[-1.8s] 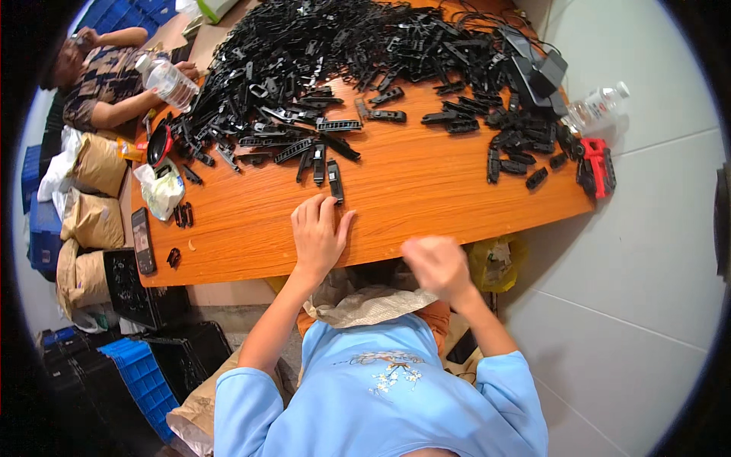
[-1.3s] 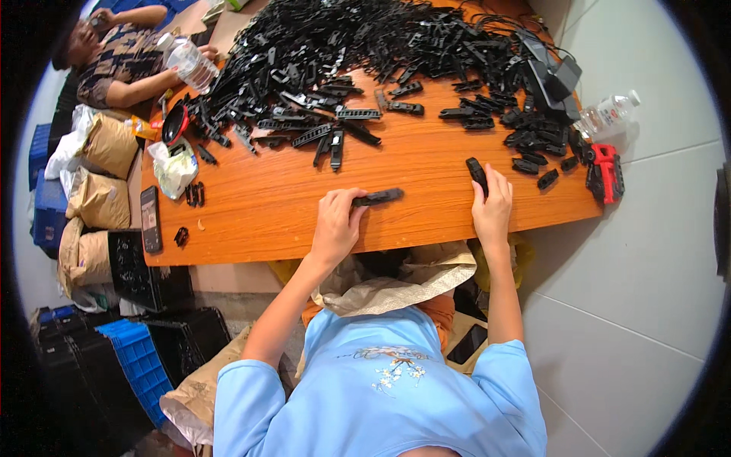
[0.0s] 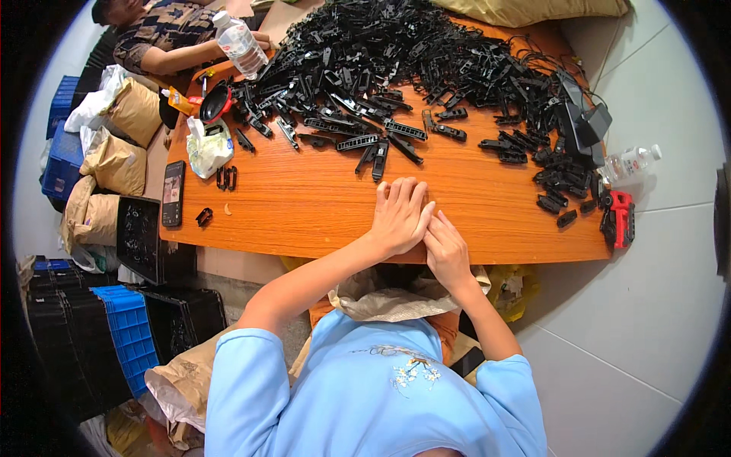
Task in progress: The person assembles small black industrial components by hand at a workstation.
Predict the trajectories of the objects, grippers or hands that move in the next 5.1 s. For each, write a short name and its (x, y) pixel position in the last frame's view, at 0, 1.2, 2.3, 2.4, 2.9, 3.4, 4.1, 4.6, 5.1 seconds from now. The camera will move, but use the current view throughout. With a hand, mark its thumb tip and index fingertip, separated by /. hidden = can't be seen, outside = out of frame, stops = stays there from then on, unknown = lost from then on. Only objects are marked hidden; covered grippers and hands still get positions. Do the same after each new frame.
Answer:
long black plastic clip base: (379, 160) (410, 214) hidden hidden hidden hidden hidden hidden hidden
short black plastic clip lever: (548, 205) (474, 220) hidden hidden hidden hidden hidden hidden hidden
long black plastic clip base: (365, 159) (365, 159) (365, 159) (365, 159) (373, 156) (393, 188) (391, 196) (386, 213) hidden
short black plastic clip lever: (556, 198) (556, 198) (556, 198) (556, 198) (556, 198) (530, 208) (470, 206) (401, 216) hidden
left hand: (426, 210)/(423, 187) (395, 220)/(401, 183) (422, 199)/(419, 171) (422, 197)/(417, 171) (366, 171)/(361, 157) (382, 208)/(382, 192) (370, 188)/(397, 170) (388, 221)/(391, 179) (417, 201)/(417, 180)
right hand: (428, 242)/(419, 226) (471, 228)/(479, 207) (420, 227)/(416, 209) (420, 224)/(416, 206) (451, 250)/(447, 232) (521, 213)/(529, 210) (469, 213)/(480, 200) (414, 227)/(409, 206) (413, 236)/(404, 220)

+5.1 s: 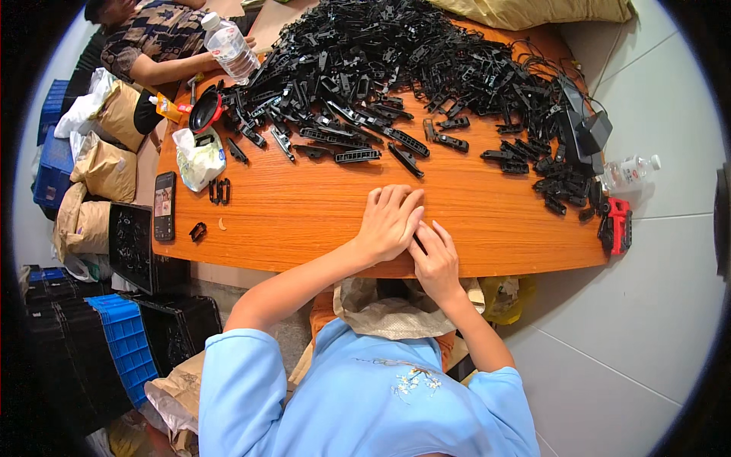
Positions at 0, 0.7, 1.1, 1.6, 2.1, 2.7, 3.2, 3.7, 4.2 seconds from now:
long black plastic clip base: (356, 155) (361, 153) (403, 210) (411, 219) (391, 219) hidden hidden hidden hidden
short black plastic clip lever: (555, 206) (555, 206) (546, 205) (483, 219) (407, 219) hidden hidden hidden hidden
long black plastic clip base: (405, 160) (405, 160) (405, 160) (405, 160) (405, 160) (405, 160) (405, 160) (401, 183) (412, 206)
short black plastic clip lever: (493, 155) (493, 155) (493, 155) (493, 155) (493, 155) (493, 155) (493, 155) (494, 154) (479, 165)
left hand: (420, 212)/(421, 191) (361, 160)/(370, 143) (397, 215)/(388, 204) (400, 222)/(400, 201) (397, 223)/(394, 189) (416, 199)/(408, 193) (421, 194)/(413, 177) (394, 202)/(390, 195) (393, 229)/(398, 221)
right hand: (416, 248)/(407, 232) (439, 276)/(430, 265) (544, 211)/(555, 195) (475, 221)/(486, 201) (418, 231)/(411, 211) (421, 238)/(412, 223) (427, 245)/(417, 228) (491, 176)/(495, 155) (466, 183)/(469, 175)

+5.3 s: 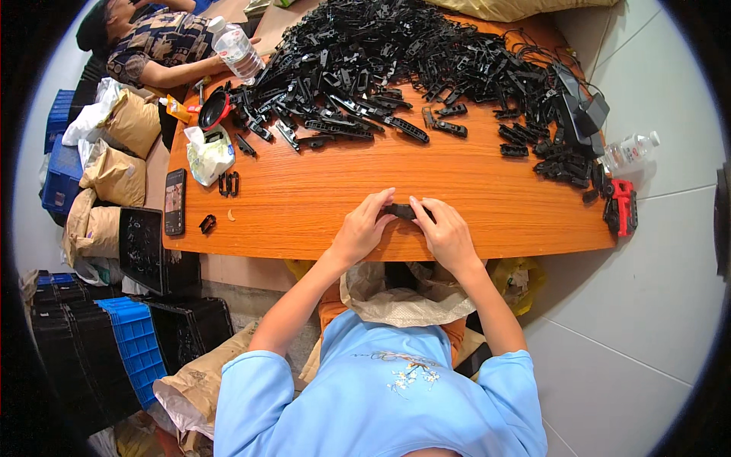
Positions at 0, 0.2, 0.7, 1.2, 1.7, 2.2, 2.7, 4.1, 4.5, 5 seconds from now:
short black plastic clip lever: (407, 213) (427, 214) hidden hidden hidden hidden hidden hidden hidden hidden
long black plastic clip base: (407, 129) (407, 129) (407, 129) (395, 125) (424, 195) (414, 197) (403, 194) hidden hidden hidden
short black plastic clip lever: (514, 151) (514, 151) (514, 151) (514, 151) (487, 168) (455, 187) (428, 197) hidden hidden hidden
long black plastic clip base: hidden hidden hidden hidden hidden hidden hidden hidden (401, 163) (404, 198)
long black plastic clip base: hidden hidden hidden hidden hidden hidden hidden hidden (433, 154) (444, 202)
long black plastic clip base: hidden hidden hidden hidden hidden hidden hidden hidden (410, 145) (431, 157)
left hand: (392, 218)/(391, 188) (413, 204)/(410, 180) (415, 189)/(406, 182) (406, 154)/(427, 133) (411, 200)/(400, 186) (401, 205)/(393, 191) (409, 198)/(403, 180) (351, 140)/(330, 121) (414, 168)/(391, 144) (401, 208)/(404, 183)
right hand: (416, 223)/(413, 200) (420, 225)/(414, 203) (422, 226)/(415, 208) (433, 274)/(426, 256) (507, 160)/(497, 140) (464, 199)/(465, 179) (432, 212)/(417, 192) (445, 259)/(438, 245) (531, 163)/(560, 148) (497, 186)/(516, 163)

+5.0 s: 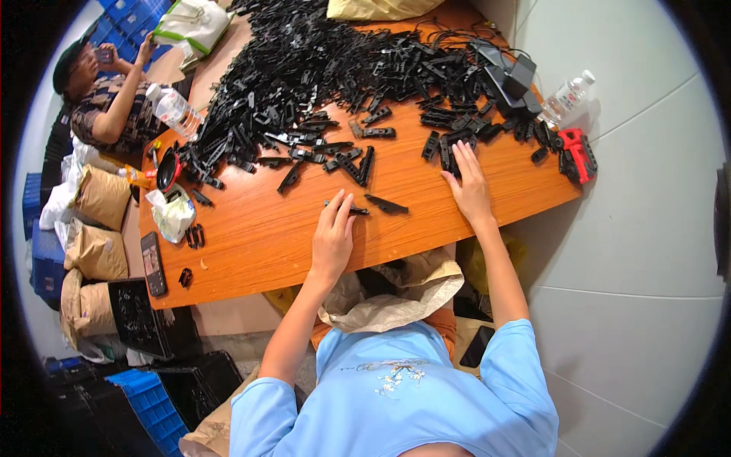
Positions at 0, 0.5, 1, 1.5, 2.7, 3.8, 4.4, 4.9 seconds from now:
long black plastic clip base: (352, 210) (352, 213) (354, 221) (337, 232) hidden hidden hidden hidden
short black plastic clip lever: (445, 152) (423, 153) (428, 186) (354, 230) hidden hidden hidden hidden
long black plastic clip base: (386, 205) (386, 205) (386, 205) (386, 205) (386, 205) (386, 205) (394, 219) (397, 220)
short black plastic clip lever: hidden hidden (435, 158) (435, 158) (435, 158) (435, 158) (441, 186) (440, 186)
long black plastic clip base: (351, 170) (351, 170) (351, 170) (351, 170) (350, 171) (348, 206) stops
left hand: (352, 220)/(348, 197) (335, 228)/(338, 217) (343, 235)/(339, 217) (339, 241)/(328, 208) (356, 183)/(347, 157) (350, 235)/(348, 217) (386, 226)/(387, 200) (413, 229)/(403, 207)
right hand: (441, 174)/(453, 147) (424, 165)/(431, 148) (433, 192)/(435, 180) (362, 239)/(348, 220) (387, 279)/(373, 267) (402, 182)/(412, 167) (439, 191)/(447, 175) (440, 192)/(445, 178)

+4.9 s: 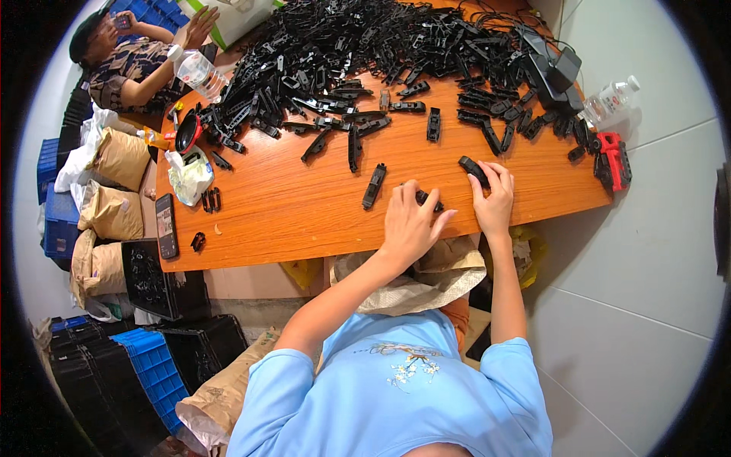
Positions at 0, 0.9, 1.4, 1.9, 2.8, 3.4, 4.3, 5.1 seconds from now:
long black plastic clip base: (427, 201) (411, 211) hidden hidden hidden hidden hidden hidden
short black plastic clip lever: (474, 171) (430, 212) hidden hidden hidden hidden hidden hidden
long black plastic clip base: (375, 186) (375, 186) (375, 186) (375, 186) (381, 192) (383, 206) hidden hidden
short black plastic clip lever: (491, 137) (491, 137) (491, 137) (491, 137) (464, 169) (406, 205) hidden hidden
beige woven sack: (417, 280) (417, 280) (417, 280) (417, 280) (417, 280) (417, 280) (417, 280) (395, 266)
left hand: (441, 212)/(433, 188) (416, 229)/(404, 179) (432, 202)/(429, 180) (378, 197)/(370, 172) (369, 201)/(391, 177) (384, 215)/(378, 176) (402, 181)/(401, 160) (402, 256)/(397, 246)
right hand: (472, 178)/(480, 164) (424, 226)/(414, 206) (427, 232)/(423, 220) (425, 263)/(414, 253) (466, 180)/(471, 166) (417, 218)/(396, 198) (417, 214)/(404, 203) (416, 251)/(417, 245)

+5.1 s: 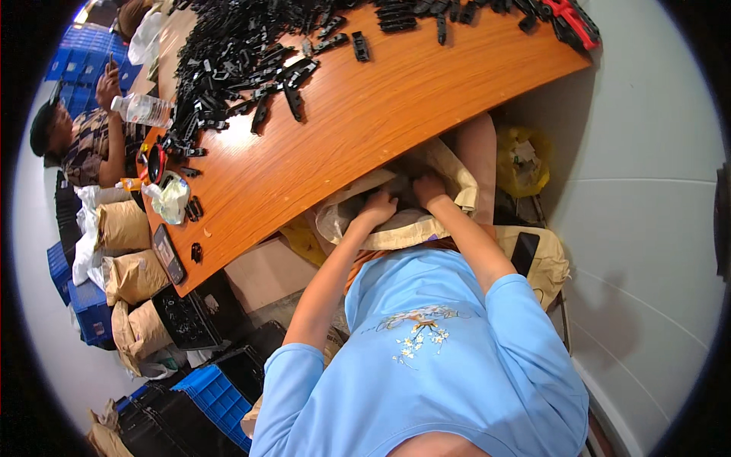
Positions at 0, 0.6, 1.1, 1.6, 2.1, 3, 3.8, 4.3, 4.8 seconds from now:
long black plastic clip base: (294, 103) (294, 103) (294, 103) (294, 103) (291, 114) (330, 122) (332, 138) (341, 157) (350, 176)
short black plastic clip lever: (361, 47) (361, 47) (361, 47) (360, 53) (384, 76) (387, 77) (350, 126) (353, 148) (357, 170)
beige woven sack: (396, 208) (386, 209) (406, 203) (379, 205) stops
left hand: (398, 195)/(392, 188) (342, 156)/(358, 147) (389, 195)/(378, 178) (373, 168)/(379, 150) (297, 128)/(292, 124) (322, 128)/(317, 92) (340, 136)/(319, 100) (329, 114)/(319, 89) (302, 121)/(283, 101)
right hand: (415, 187)/(414, 181) (385, 213)/(396, 207) (437, 149)/(436, 138) (355, 68)/(371, 47) (390, 86)/(385, 70) (396, 85)/(395, 68) (365, 143)/(339, 127) (363, 143)/(340, 131) (379, 169)/(357, 159)

